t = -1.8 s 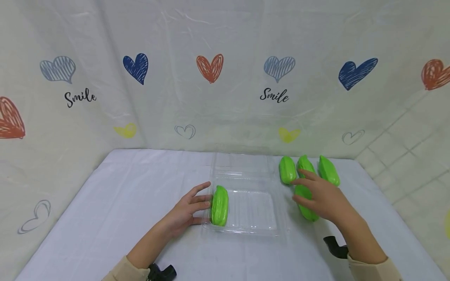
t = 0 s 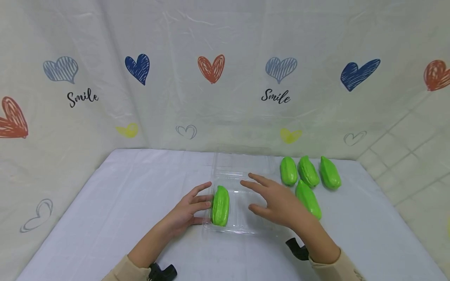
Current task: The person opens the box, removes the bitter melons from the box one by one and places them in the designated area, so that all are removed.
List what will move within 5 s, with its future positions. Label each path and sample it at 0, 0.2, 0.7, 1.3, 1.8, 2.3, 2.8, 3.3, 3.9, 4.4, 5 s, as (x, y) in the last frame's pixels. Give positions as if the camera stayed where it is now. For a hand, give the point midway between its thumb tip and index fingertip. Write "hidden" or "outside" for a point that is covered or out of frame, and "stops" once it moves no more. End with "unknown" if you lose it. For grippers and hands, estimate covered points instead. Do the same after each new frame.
green bitter melon: (221, 206) (221, 206) (221, 206) (221, 206) (221, 206) (221, 206) (226, 204) (231, 197) (235, 194) (239, 191) (258, 193)
right hand: (251, 196) (246, 198) (234, 205) (225, 210) (221, 212) (221, 212) (226, 209) (232, 206) (236, 203) (239, 200) (260, 201)

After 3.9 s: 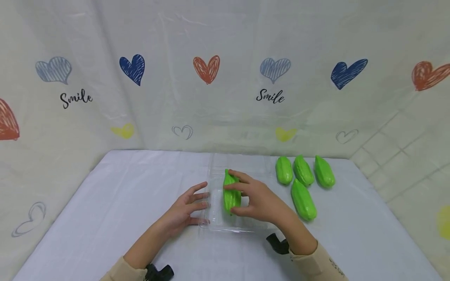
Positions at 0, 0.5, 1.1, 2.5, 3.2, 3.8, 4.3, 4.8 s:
green bitter melon: (232, 192) (236, 189) (254, 191) (288, 188) (299, 188) (307, 188) (310, 187) (314, 187)
right hand: (234, 200) (236, 197) (257, 198) (291, 195) (300, 195) (307, 193) (311, 193) (315, 193)

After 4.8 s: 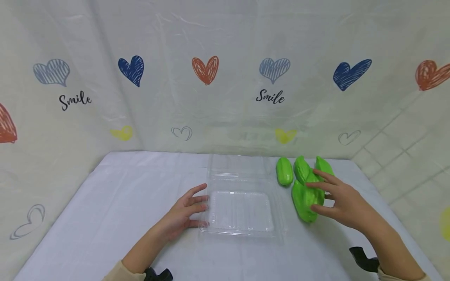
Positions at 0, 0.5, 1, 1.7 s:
green bitter melon: (314, 191) (319, 192) (325, 196) (327, 201)
right hand: (315, 198) (321, 199) (327, 202) (329, 207)

